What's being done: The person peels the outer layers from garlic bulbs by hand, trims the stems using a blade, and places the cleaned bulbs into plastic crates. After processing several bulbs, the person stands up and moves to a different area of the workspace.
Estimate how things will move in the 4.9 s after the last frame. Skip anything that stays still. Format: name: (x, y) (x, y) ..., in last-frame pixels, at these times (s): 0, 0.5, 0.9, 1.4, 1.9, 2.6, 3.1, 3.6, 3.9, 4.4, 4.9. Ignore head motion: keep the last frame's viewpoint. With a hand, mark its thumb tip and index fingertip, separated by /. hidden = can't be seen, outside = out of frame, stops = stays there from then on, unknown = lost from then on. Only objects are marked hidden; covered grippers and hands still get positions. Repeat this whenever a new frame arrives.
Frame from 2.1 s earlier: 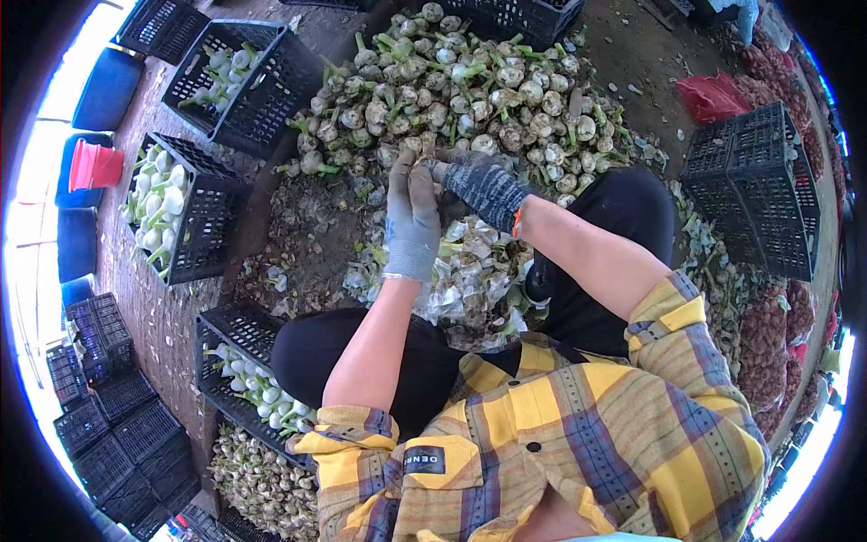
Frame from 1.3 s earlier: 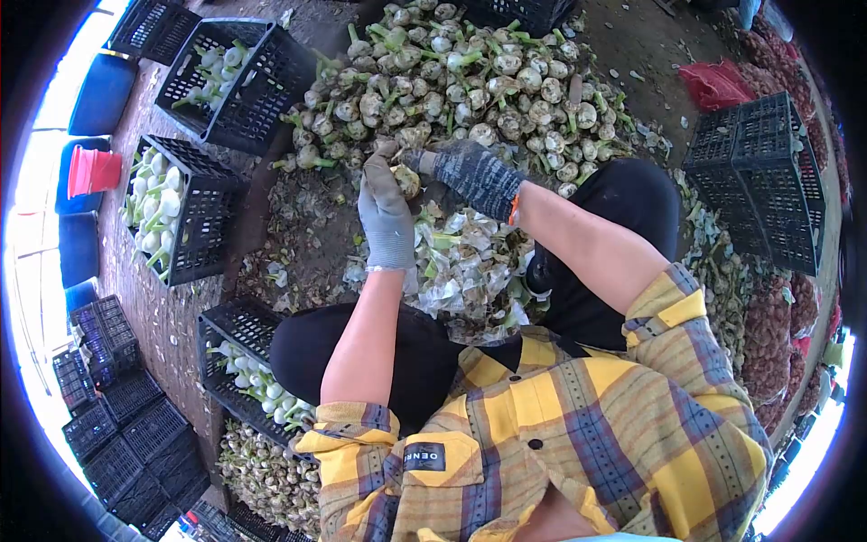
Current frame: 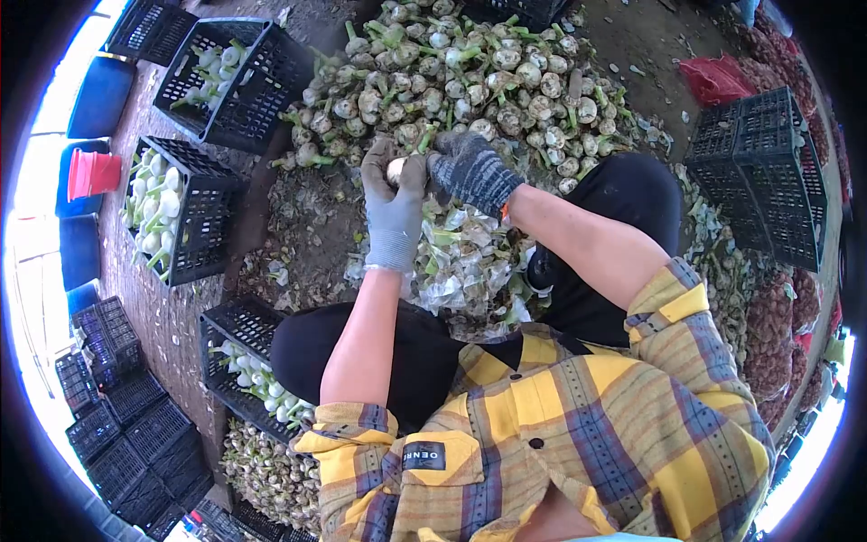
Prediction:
garlic bulb with green stem: (402, 169) (416, 163) (415, 164) (407, 164) (400, 163) (372, 159) (353, 184) (394, 192) (394, 186) (392, 181) (385, 175)
left hand: (397, 154)/(390, 144) (394, 155)/(401, 152) (393, 157)/(408, 154) (407, 158)/(415, 156) (399, 156)/(416, 153) (352, 151)/(360, 145) (318, 163)/(342, 150) (354, 153)/(382, 140) (354, 153)/(383, 142) (345, 150)/(380, 135) (353, 153)/(362, 145)
right hand: (425, 158)/(429, 159) (425, 153)/(433, 155) (425, 150)/(430, 148) (433, 145)/(430, 150) (428, 156)/(428, 165) (449, 112)/(437, 122) (426, 198)/(415, 194) (399, 172)/(407, 197) (405, 177)/(407, 183) (417, 158)/(412, 165) (428, 137)/(426, 133)

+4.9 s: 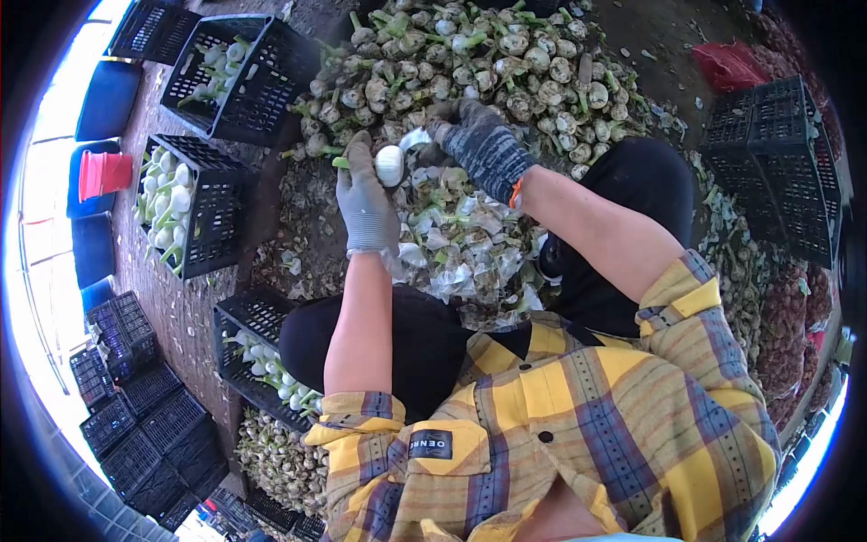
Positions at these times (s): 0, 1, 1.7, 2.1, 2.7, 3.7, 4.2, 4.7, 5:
garlic bulb with long green stem: hidden hidden hidden (485, 138) (455, 165) (437, 145) stops
left hand: (355, 143)/(365, 135) (352, 146)/(371, 133) (350, 153)/(376, 139) (364, 158)/(387, 144) (430, 137)/(424, 123) (414, 138)/(414, 132) (407, 139)/(413, 131) (399, 135)/(424, 137) (398, 138)/(418, 139)
right hand: (430, 125)/(429, 120) outside (480, 143)/(478, 139) (497, 143)/(505, 131) (465, 142)/(458, 159) (454, 155)/(451, 152) (444, 148)/(452, 145) (450, 138)/(457, 135) (448, 142)/(450, 137)

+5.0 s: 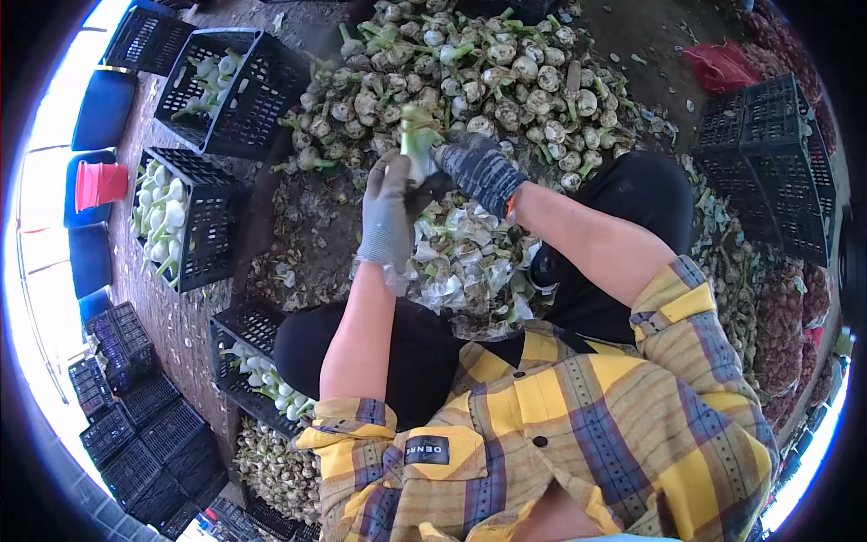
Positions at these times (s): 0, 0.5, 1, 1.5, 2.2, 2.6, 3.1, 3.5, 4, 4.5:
garlic bulb with long green stem: (417, 161) (404, 166) (400, 189) (393, 182) (399, 178) (396, 178) (399, 182) (383, 183) (431, 194) hidden
left hand: (383, 157)/(404, 156) (388, 163)/(398, 158) (399, 179)/(400, 190) (370, 171)/(386, 167) (388, 164)/(395, 157) (366, 164)/(389, 154) (378, 162)/(376, 153) (365, 165)/(367, 149) (355, 158)/(366, 143) (362, 156)/(379, 146)
right hand: (432, 159)/(435, 152) (435, 144)/(424, 153) (448, 146)/(453, 153) (418, 166)/(430, 169) (423, 178)/(421, 173) (431, 151)/(422, 162) (431, 156)/(429, 148) (429, 169)/(430, 159) (425, 178)/(421, 186) outside

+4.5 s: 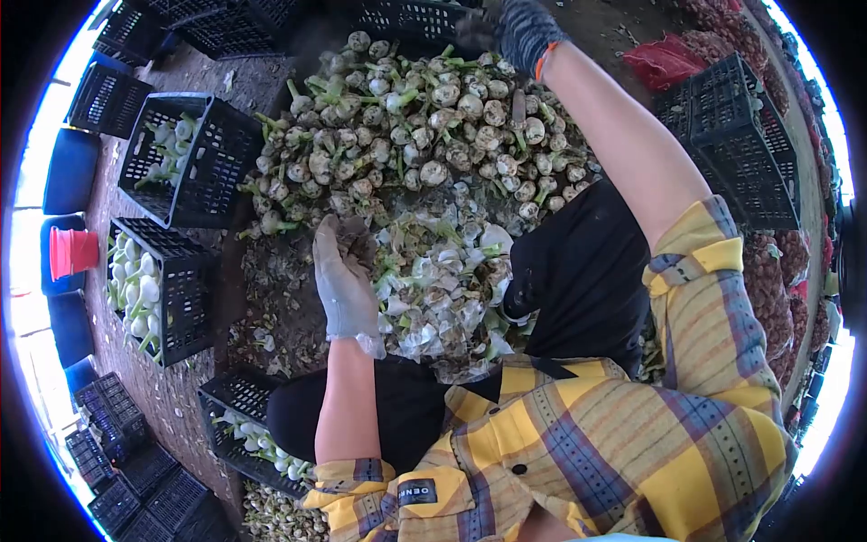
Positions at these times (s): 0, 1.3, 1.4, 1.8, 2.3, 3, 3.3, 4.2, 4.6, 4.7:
large garlic bulb with green stem: hidden (399, 240) (402, 253) (377, 300) (424, 298) (422, 290) (420, 288) (419, 277) stops
left hand: (321, 230)/(336, 216) (389, 229)/(370, 214) (404, 249)/(375, 217) (345, 295)/(348, 281) (395, 306)/(380, 276) (397, 296)/(390, 275) (381, 278)/(405, 259) (410, 276)/(413, 264) stops
right hand: (478, 0)/(465, 12) (413, 208)/(412, 210) (423, 219)/(417, 216) (462, 241)/(449, 246) (427, 281)/(420, 282) (436, 276)/(425, 269) (434, 267)/(421, 258) (435, 250)/(423, 249) (438, 246)/(429, 245) (436, 250)/(427, 242)

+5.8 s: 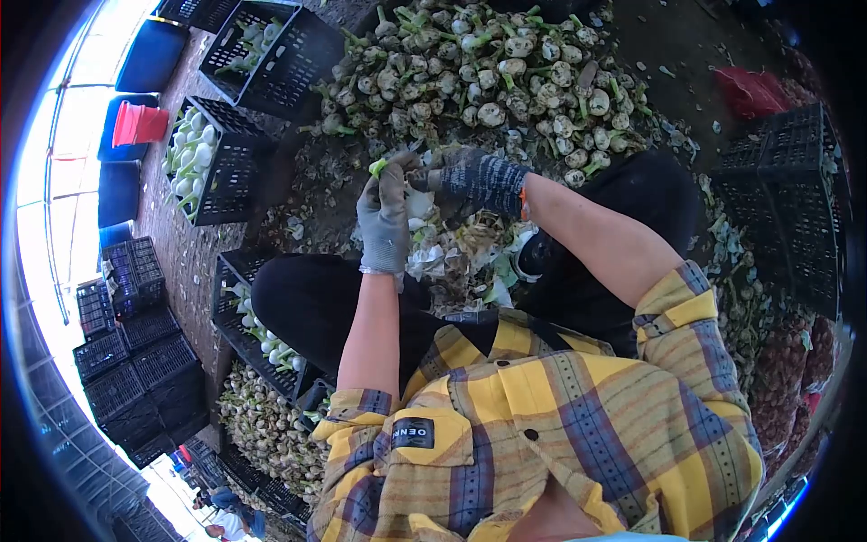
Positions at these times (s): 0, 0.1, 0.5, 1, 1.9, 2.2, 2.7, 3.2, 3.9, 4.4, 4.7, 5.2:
large garlic bulb with green stem: (419, 201) (419, 200) (412, 194) (412, 182) (410, 174) (392, 180) (399, 188) (395, 181) hidden hidden hidden hidden
garlic bulb with thick green stem: hidden hidden hidden hidden hidden hidden hidden hidden hidden hidden (557, 57) (379, 78)
small metal blade: (413, 146) (413, 146) hidden hidden hidden (410, 154) hidden hidden hidden (412, 88) (401, 94) hidden
left hand: (392, 168)/(411, 161) (392, 166)/(409, 158) (385, 164)/(402, 156) (379, 163)/(398, 155) (386, 161)/(403, 153) (365, 170)/(385, 159) (381, 172)/(400, 164) (376, 170)/(396, 161) (326, 107)/(343, 102) (391, 98)/(410, 96) (388, 101)/(409, 100) (349, 82)/(384, 71)
right hand: (416, 183)/(422, 190) (422, 185)/(426, 191) (421, 182)/(420, 186) (435, 162)/(440, 152) (438, 147)/(432, 157) (465, 110)/(453, 111) (424, 182)/(404, 162) (443, 228)/(450, 215) (507, 107)/(492, 84) (560, 67)/(553, 60) (558, 73)/(553, 48) (380, 93)/(395, 71)

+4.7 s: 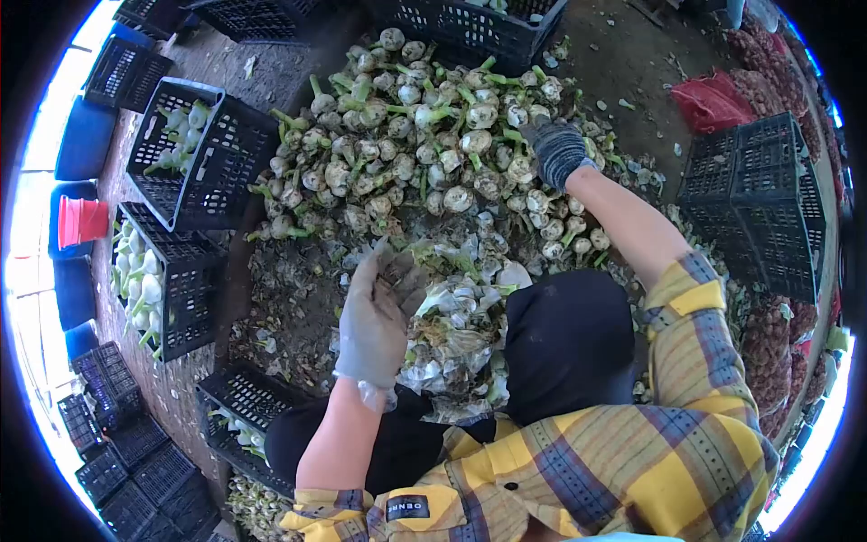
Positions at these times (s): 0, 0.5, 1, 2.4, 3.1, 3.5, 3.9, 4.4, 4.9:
garlic bulb with thick green stem: (534, 134) (361, 262) (356, 309) (375, 294) (363, 288) (346, 296) (303, 291) (346, 334) (349, 321)
left hand: (367, 261)/(389, 251) (321, 269)/(356, 229) (313, 301)/(314, 265) (323, 290)/(351, 267) (364, 289)/(351, 261) (339, 287)/(344, 269) (266, 283)/(285, 271) (301, 319)/(330, 285) (311, 309)/(328, 271)
right hand: (535, 154)/(527, 123) (378, 306)/(383, 255) (362, 301)/(368, 298) (390, 272)/(388, 261) (398, 264)/(391, 263) (390, 276)/(381, 273) (391, 278)/(379, 276) (357, 316)/(354, 311) (371, 313)/(365, 301)

